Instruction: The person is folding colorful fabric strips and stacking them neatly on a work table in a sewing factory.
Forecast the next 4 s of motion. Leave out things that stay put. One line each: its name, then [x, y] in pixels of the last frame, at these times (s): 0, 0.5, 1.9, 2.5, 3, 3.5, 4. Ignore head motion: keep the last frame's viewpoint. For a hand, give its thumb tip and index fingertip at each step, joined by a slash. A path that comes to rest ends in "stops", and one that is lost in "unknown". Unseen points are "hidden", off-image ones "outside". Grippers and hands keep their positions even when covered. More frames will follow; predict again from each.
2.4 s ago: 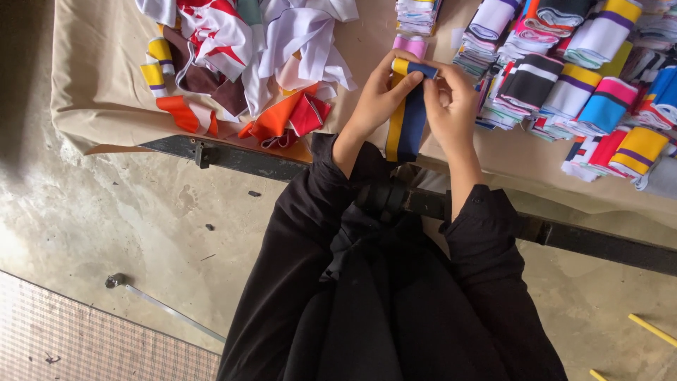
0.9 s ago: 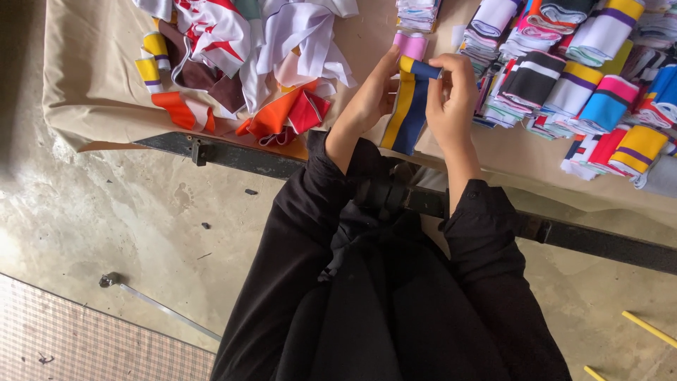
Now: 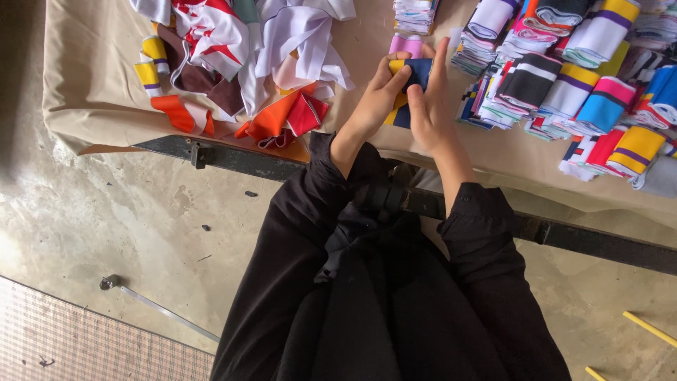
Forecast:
navy and yellow fabric strip: [408, 87] [418, 87] [411, 72] [399, 83] [396, 95] [409, 45] [406, 46]
left hand: [404, 65]/[409, 58] [393, 50]/[420, 67] [396, 58]/[395, 41] [395, 67]/[389, 51] [400, 70]/[392, 54] [397, 54]/[394, 51] [392, 54]/[386, 43]
right hand: [414, 86]/[446, 41] [432, 75]/[429, 64] [431, 96]/[420, 66] [418, 78]/[421, 66] [401, 93]/[400, 84] [412, 56]/[418, 50] [408, 58]/[420, 47]

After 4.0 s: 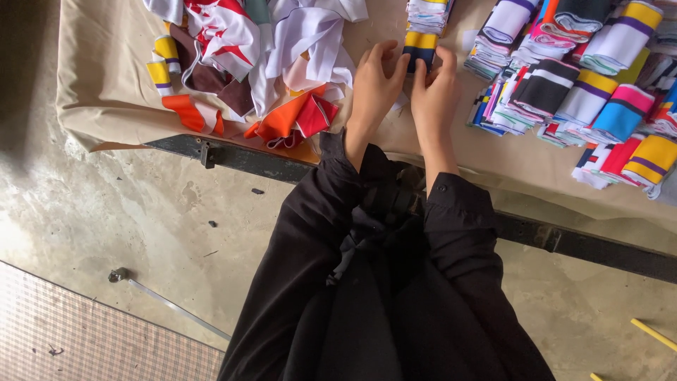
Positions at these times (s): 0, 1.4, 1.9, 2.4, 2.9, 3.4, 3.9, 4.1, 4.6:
maroon and white fabric strip: [213, 79] [213, 79] [213, 79] [206, 81] [300, 77] [401, 100] [425, 123] [423, 123] [421, 135]
left hand: [404, 58]/[398, 46] [296, 32]/[282, 17] [275, 34]/[263, 14] [228, 74]/[208, 88] [306, 62]/[306, 66] [418, 129]/[417, 119] [410, 104]/[425, 115] [402, 105]/[426, 125] [401, 96]/[416, 121]
right hand: [421, 62]/[432, 51] [422, 79]/[418, 55] [418, 77]/[411, 60] [417, 77]/[409, 65] [397, 80]/[385, 73] [419, 82]/[409, 49] [436, 88]/[418, 63] [431, 90]/[402, 71] [428, 125]/[407, 102]

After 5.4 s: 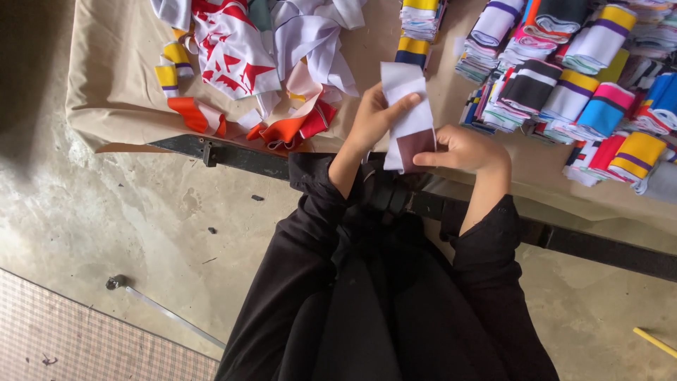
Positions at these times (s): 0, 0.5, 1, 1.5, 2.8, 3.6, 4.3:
maroon and white fabric strip: [410, 125] [410, 134] [417, 137] [415, 128] [414, 131] [401, 114] [414, 126]
left hand: [423, 97]/[412, 93] [420, 99]/[416, 96] [419, 98]/[410, 93] [423, 100]/[419, 98] [419, 94]/[412, 102] [389, 77]/[398, 75] [416, 92]/[418, 94]
right hand: [416, 161]/[419, 166] [403, 158]/[410, 153] [420, 167]/[415, 157] [420, 104]/[432, 87] [427, 90]/[432, 85] [406, 128]/[419, 140] [419, 98]/[423, 87]

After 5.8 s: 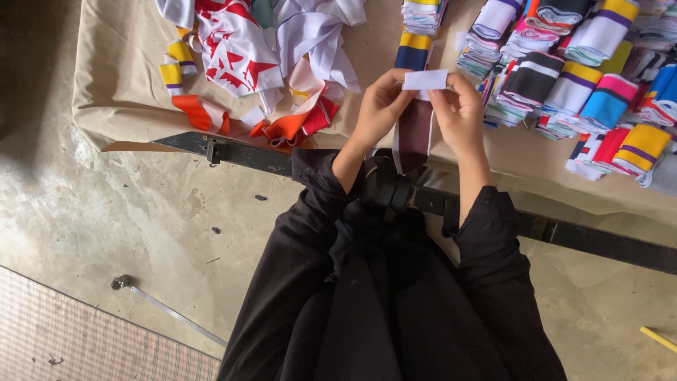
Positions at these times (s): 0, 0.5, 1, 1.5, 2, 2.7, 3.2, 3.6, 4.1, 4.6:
maroon and white fabric strip: [416, 120] [414, 120] [414, 120] [416, 113] [413, 113] [412, 114] [405, 109] [412, 109] stops
left hand: [414, 88]/[418, 81] [408, 84]/[419, 87] [412, 82]/[417, 81] [418, 87]/[421, 74] [412, 83]/[418, 78] [408, 74]/[417, 81] [405, 77]/[415, 76] [420, 87]/[416, 70] [412, 88]/[420, 92] [406, 83]/[416, 84]
right hand: [430, 88]/[428, 86] [445, 86]/[431, 96] [442, 85]/[430, 83] [432, 80]/[432, 78] [428, 82]/[427, 78] [442, 84]/[422, 82] [410, 91]/[433, 50] [427, 83]/[427, 77] [433, 79]/[432, 72] [441, 80]/[435, 71]

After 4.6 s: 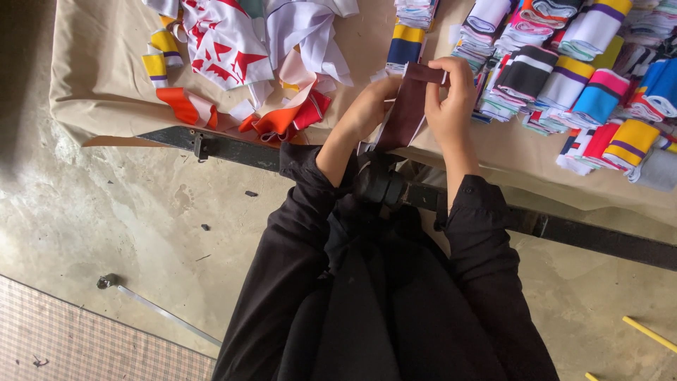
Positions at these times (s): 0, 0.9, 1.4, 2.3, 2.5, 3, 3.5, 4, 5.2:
maroon and white fabric strip: [408, 104] [404, 106] [401, 99] [395, 103] [394, 101] [400, 97] [396, 103] [395, 101] [405, 87]
left hand: [401, 78]/[411, 79] [394, 68]/[406, 78] [401, 71]/[409, 71] [397, 73]/[395, 50] [399, 73]/[401, 52] [400, 73]/[398, 55] [394, 69]/[397, 63] [394, 74]/[396, 52] [398, 71]/[393, 48]
right hand: [437, 75]/[431, 66] [436, 82]/[419, 84] [417, 83]/[420, 76] [417, 86]/[430, 48] [401, 91]/[431, 48] [414, 81]/[413, 77] [426, 86]/[407, 80] [406, 89]/[424, 49] [415, 85]/[414, 77]

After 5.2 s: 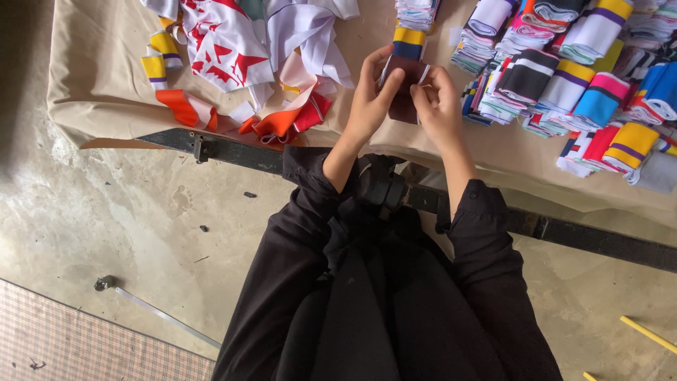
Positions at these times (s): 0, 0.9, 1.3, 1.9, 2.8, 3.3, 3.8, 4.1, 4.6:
maroon and white fabric strip: [404, 88] [410, 87] [409, 93] [403, 76] [404, 70] [395, 78] [407, 34] stops
left hand: [397, 71]/[392, 49] [398, 77]/[402, 69] [397, 70]/[410, 82] [397, 75]/[400, 74] [389, 65]/[370, 40] [392, 83]/[376, 45] [400, 35]/outside [403, 39]/[381, 19] [404, 40]/[391, 23]
right hand: [414, 85]/[413, 78] [416, 81]/[414, 69] [423, 82]/[410, 77] [413, 84]/[420, 55] [415, 78]/[420, 73] [402, 92]/[406, 92] [414, 49]/[416, 50] [416, 54]/[424, 51] [413, 53]/[412, 33]

